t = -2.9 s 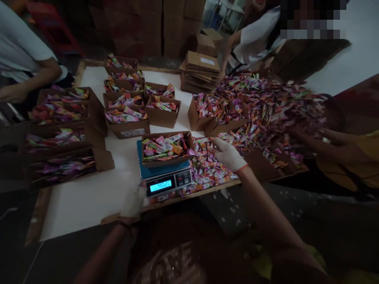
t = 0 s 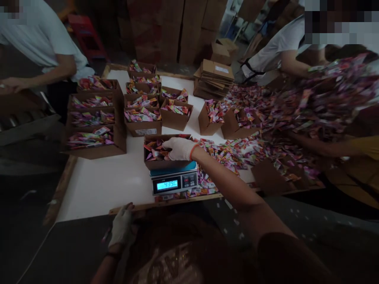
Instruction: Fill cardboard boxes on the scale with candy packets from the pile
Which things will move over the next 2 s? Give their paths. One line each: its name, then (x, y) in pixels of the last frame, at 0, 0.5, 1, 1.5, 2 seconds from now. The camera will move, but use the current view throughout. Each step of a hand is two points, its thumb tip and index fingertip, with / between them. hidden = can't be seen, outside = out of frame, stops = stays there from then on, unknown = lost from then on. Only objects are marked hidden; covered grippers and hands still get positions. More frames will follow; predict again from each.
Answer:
handful of candy packets: (164, 148) (227, 138) hidden hidden hidden
left hand: (131, 212)/(132, 205) (136, 205)/(139, 204) (126, 174)/(125, 173) (130, 166)/(128, 165) (126, 178)/(125, 178)
right hand: (166, 159)/(162, 153) (224, 135)/(219, 135) (174, 155)/(169, 149) (209, 145)/(207, 142) (176, 144)/(171, 141)

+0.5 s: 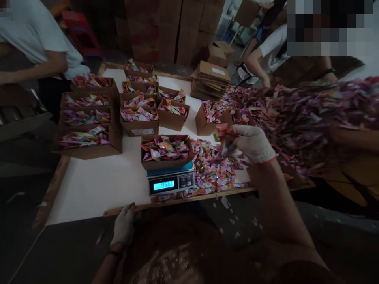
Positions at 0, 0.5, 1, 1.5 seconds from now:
left hand: (132, 206)/(135, 205) (122, 175)/(122, 174) (127, 166)/(124, 165) (123, 179)/(121, 178)
right hand: (221, 136)/(216, 136) (171, 155)/(167, 150) (206, 146)/(204, 142) (174, 144)/(169, 141)

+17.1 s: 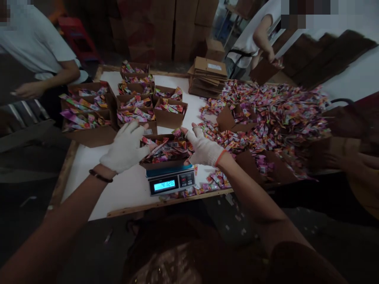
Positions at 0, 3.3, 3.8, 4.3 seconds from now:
cardboard box of candy: (166, 151) hidden (90, 142) (90, 142)
cardboard box of candy: (259, 168) (215, 145) (166, 147) (167, 147)
right hand: (184, 166)/(180, 130) (224, 157)/(218, 156) (180, 153)/(175, 150) (171, 141)/(169, 114)

